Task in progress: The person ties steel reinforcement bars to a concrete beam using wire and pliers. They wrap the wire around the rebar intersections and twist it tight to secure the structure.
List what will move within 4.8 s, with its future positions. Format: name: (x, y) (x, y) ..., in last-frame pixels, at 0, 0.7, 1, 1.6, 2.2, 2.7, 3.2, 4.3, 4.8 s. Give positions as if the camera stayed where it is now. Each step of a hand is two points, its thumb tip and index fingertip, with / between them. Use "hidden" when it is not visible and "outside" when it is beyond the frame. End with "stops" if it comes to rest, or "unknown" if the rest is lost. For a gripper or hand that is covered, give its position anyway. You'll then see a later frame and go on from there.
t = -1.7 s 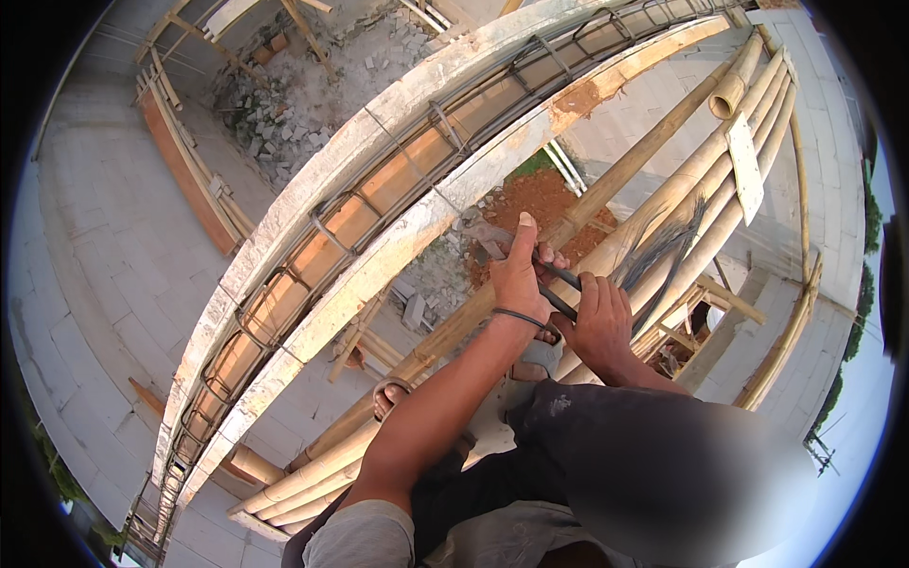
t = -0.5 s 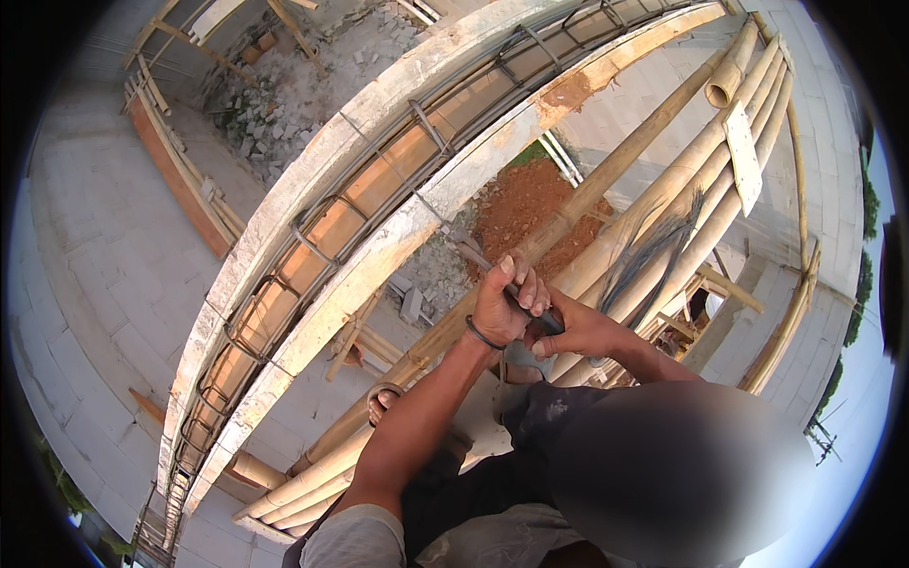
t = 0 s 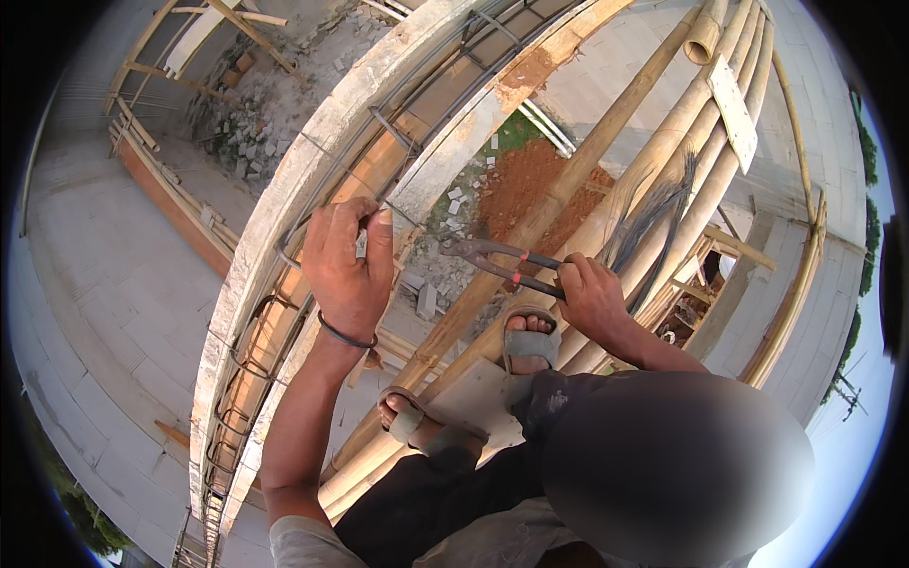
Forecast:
black-handled pliers with red bands: (514, 266) (496, 306) (494, 296) (496, 282) (496, 276) (515, 240) (516, 231) (507, 32) (518, 38)
left hand: (389, 218)/(375, 208) (367, 192)/(356, 170) (374, 185)/(374, 174) (385, 187)/(383, 190) (385, 187)/(382, 189) (384, 185)/(381, 187) (386, 182)/(384, 184) (374, 195)/(374, 186) (381, 187)/(378, 179)
right hand: (561, 287)/(565, 281) (550, 356)/(497, 323) (553, 346)/(496, 314) (553, 328)/(505, 302) (537, 328)/(524, 313) (581, 270)/(571, 264) (571, 257)/(559, 255) (529, 54)/(538, 38) (426, 257)/(431, 224)

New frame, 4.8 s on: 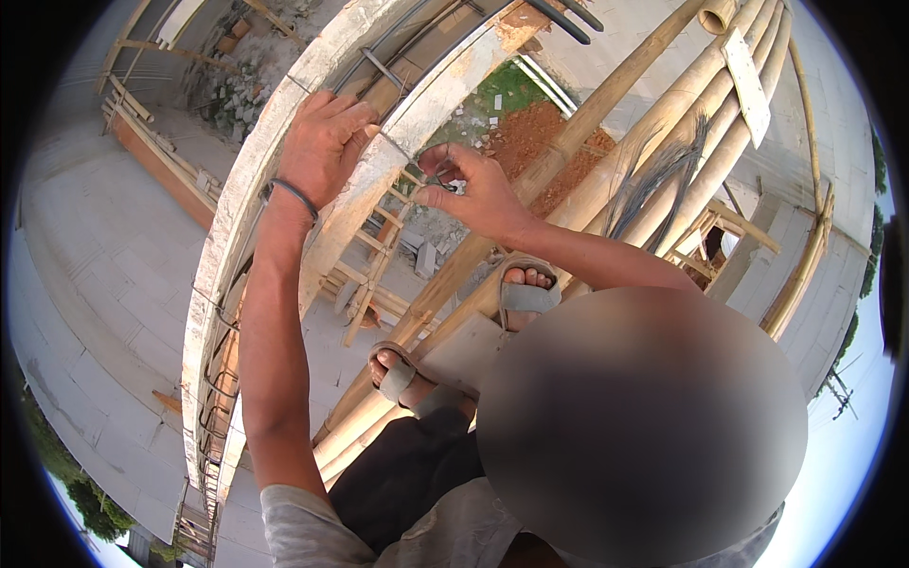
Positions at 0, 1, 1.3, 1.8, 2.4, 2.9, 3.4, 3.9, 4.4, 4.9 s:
thin steel tie wire: (399, 149) (402, 155) (409, 149) (321, 116) (194, 120) (226, 81) (240, 66) (230, 76) (223, 69) (216, 72)
left hand: (372, 128)/(368, 120) (377, 145)/(375, 132) (380, 137)/(390, 129) (231, 53)/(251, 52) (127, 104)/(146, 105) (167, 52)/(184, 53) (182, 30)/(194, 34) (171, 47)/(183, 50) (164, 45)/(179, 44) (159, 44)/(169, 47)
right hand: (419, 202)/(425, 169) (420, 208)/(412, 195) (426, 215)/(415, 205) (446, 202)/(439, 199) (472, 207)/(458, 205) (491, 244)/(473, 235) (479, 257)/(459, 245) (472, 258)/(452, 248) (463, 263)/(448, 254) (456, 270)/(450, 258)

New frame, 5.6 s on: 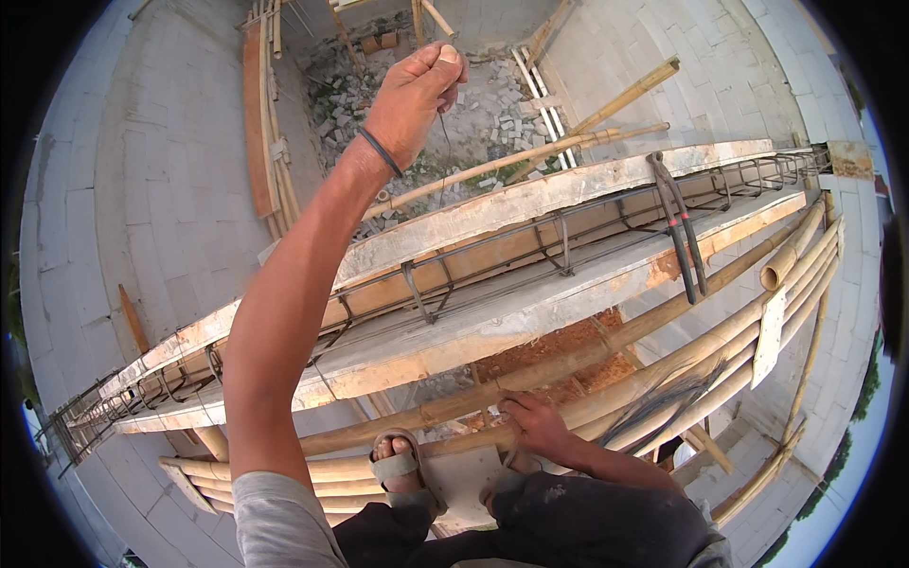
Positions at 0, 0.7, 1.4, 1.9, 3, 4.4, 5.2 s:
thin steel tie wire: (447, 145) (508, 340) (493, 297) (512, 342) (507, 341) (522, 310) (522, 315)
left hand: (463, 57)/(463, 81) (499, 326)/(506, 322) (481, 185)/(484, 188) (500, 333)/(510, 335) (498, 339)/(513, 327) (502, 329)/(505, 331) (504, 335)/(506, 332)
right hand: (506, 420)/(501, 407) (510, 377)/(510, 362) (510, 366)/(505, 354) (507, 370)/(504, 354) (513, 350)/(517, 344) (521, 327)/(531, 324) (521, 345)/(532, 322)

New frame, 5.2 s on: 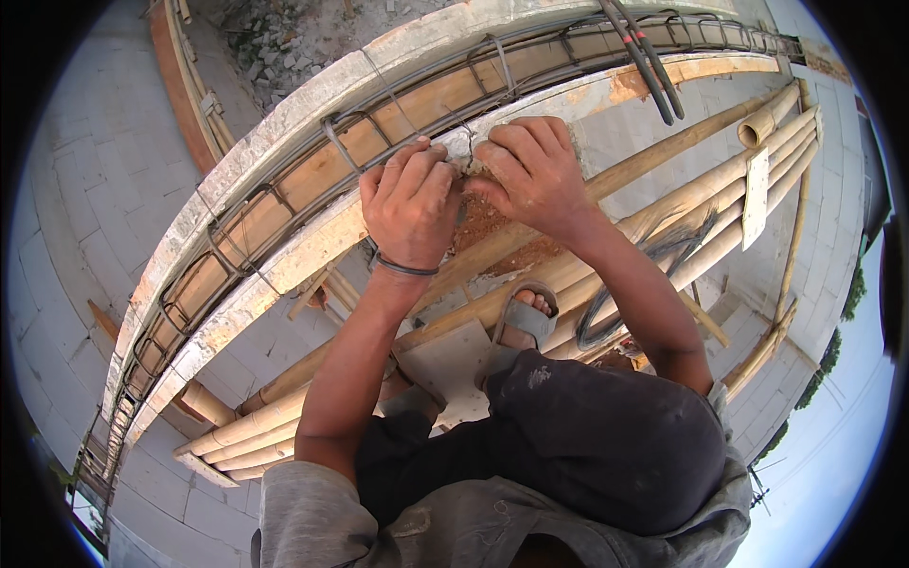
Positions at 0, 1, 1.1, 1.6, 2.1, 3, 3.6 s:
black-handled pliers with red bands: (638, 45) (652, 60) (644, 121) (555, 217) (548, 214) (555, 214) (569, 237)
right hand: (474, 184)/(480, 151) (624, 53)/(652, 55) (622, 136)/(648, 127) (568, 245)/(582, 212) (552, 245)/(576, 212) (548, 320)/(541, 234) (534, 285)/(544, 233)

